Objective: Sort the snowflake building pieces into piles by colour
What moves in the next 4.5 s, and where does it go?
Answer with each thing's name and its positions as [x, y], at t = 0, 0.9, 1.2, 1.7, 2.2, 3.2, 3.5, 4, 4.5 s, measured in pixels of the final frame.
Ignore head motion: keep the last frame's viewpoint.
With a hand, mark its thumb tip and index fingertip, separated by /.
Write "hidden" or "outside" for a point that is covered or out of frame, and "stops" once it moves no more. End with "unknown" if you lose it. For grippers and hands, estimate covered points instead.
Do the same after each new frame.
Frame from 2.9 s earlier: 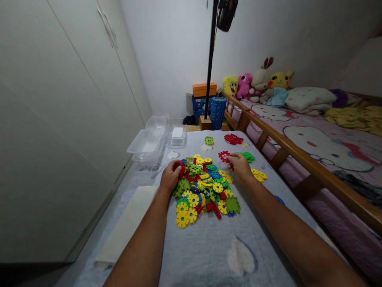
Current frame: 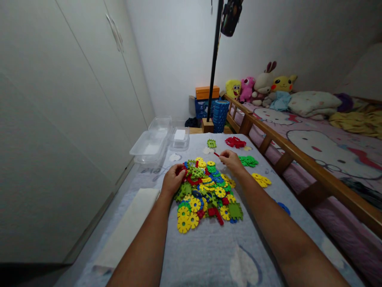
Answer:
thin red stick piece: [217, 155] [241, 145] hidden hidden hidden hidden hidden hidden hidden
small yellow snowflake piece: hidden hidden hidden [209, 165] [223, 161] hidden hidden hidden hidden
right hand: [219, 158]/[220, 158] [239, 143]/[242, 143] [231, 149]/[232, 146] [211, 166]/[209, 166] [226, 158]/[224, 160] [227, 167]/[223, 167] [203, 169]/[199, 165] [209, 169]/[203, 165] [207, 170]/[203, 168]

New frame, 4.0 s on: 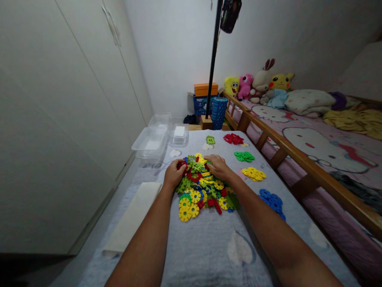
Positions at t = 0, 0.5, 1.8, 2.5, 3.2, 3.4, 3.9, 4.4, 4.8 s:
left hand: [185, 166]/[185, 163] [185, 166]/[186, 163] [185, 166]/[186, 163] [185, 166]/[185, 163] [185, 166]/[186, 164] [185, 166]/[186, 164] [185, 166]/[185, 164] [194, 184]/[187, 168] [196, 213]/[188, 178]
right hand: [208, 164]/[202, 161] [207, 165]/[202, 164] [220, 163]/[217, 166] [222, 167]/[219, 168] [214, 181]/[206, 176] [219, 175]/[213, 170] [212, 184]/[205, 180] [214, 180]/[211, 176] [211, 185]/[204, 179]

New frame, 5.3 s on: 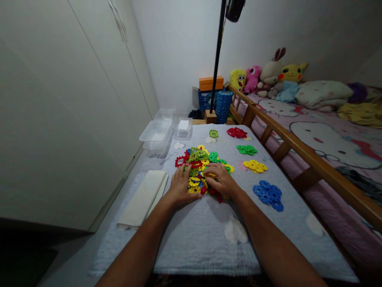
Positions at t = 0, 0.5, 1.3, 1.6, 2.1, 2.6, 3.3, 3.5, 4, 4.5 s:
heap of mixed-colour building pieces: [202, 171] [201, 169] [201, 171] [201, 171] [209, 172] [211, 172] [207, 171] [205, 168] [206, 166] [204, 163]
yellow snowflake piece: hidden hidden [201, 169] [200, 168] [246, 156] [261, 164] hidden hidden hidden hidden
lime green square piece: [232, 192] [232, 192] [232, 192] [232, 192] [232, 192] [232, 192] [224, 193] [226, 197] [225, 196] [210, 178]
left hand: [200, 196]/[191, 166] [202, 181]/[193, 157] [190, 171]/[188, 160] [192, 171]/[189, 161] [201, 178]/[198, 162] [201, 174]/[201, 159] [206, 196]/[199, 168] [206, 189]/[200, 165] [209, 200]/[202, 170] [210, 197]/[201, 166]
right hand: [206, 179]/[202, 176] [207, 176]/[200, 170] [206, 175]/[202, 168] [202, 173]/[201, 174] [249, 155]/[246, 153] [264, 162]/[262, 162] [221, 186]/[218, 173] [217, 180]/[212, 170] [218, 209]/[220, 178] [206, 183]/[207, 167]

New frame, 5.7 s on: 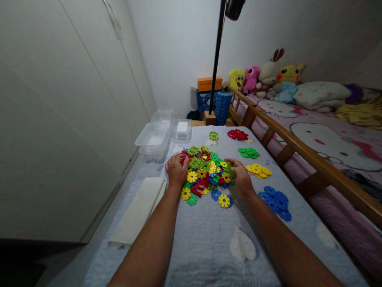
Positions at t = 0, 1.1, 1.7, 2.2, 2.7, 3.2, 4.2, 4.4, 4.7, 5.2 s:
lime green toothed piece: [230, 167] [213, 137] [212, 136] hidden hidden hidden hidden hidden hidden hidden
lime green gear piece: hidden hidden [202, 149] [214, 140] hidden hidden hidden hidden hidden hidden
lime green gear piece: [193, 151] [193, 151] [193, 151] [193, 151] [193, 151] [193, 151] [210, 135] stops
right hand: [231, 167]/[224, 161] [211, 137]/[215, 135] [204, 149]/[205, 147] [215, 141]/[218, 138] unknown

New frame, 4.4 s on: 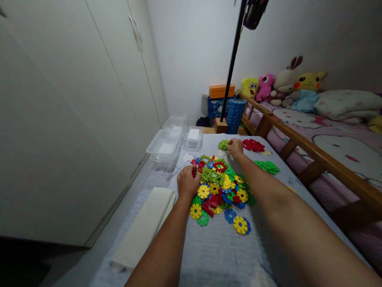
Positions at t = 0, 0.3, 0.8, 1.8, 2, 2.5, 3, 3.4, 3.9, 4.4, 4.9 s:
small lime green piece: [204, 158] [204, 158] [204, 159] [230, 145] [228, 145] hidden hidden hidden hidden hidden hidden
red stick piece: hidden hidden hidden hidden hidden hidden hidden hidden [216, 160] [226, 155] [237, 149]
right hand: [228, 147]/[229, 145] [228, 147]/[226, 146] [207, 161]/[206, 160] [233, 147]/[233, 144] [232, 149]/[230, 146] [228, 152]/[225, 145] [227, 151]/[224, 145] [220, 158]/[215, 155] [219, 160]/[218, 159] [229, 158]/[230, 157] [237, 151]/[239, 151]

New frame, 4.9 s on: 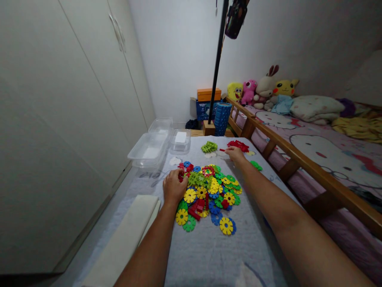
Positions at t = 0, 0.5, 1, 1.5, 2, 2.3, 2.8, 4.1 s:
red stick piece: [223, 150] [238, 149] hidden hidden hidden hidden hidden hidden
red square frame piece: [181, 175] [181, 175] [182, 176] [190, 174] [188, 174] [188, 176] [210, 151] [229, 147]
right hand: [224, 152]/[225, 152] [235, 141]/[234, 142] [214, 159]/[212, 158] [202, 165]/[198, 163] [196, 171]/[188, 167] [192, 174]/[186, 169] [211, 154]/[213, 154] [229, 160]/[227, 155]

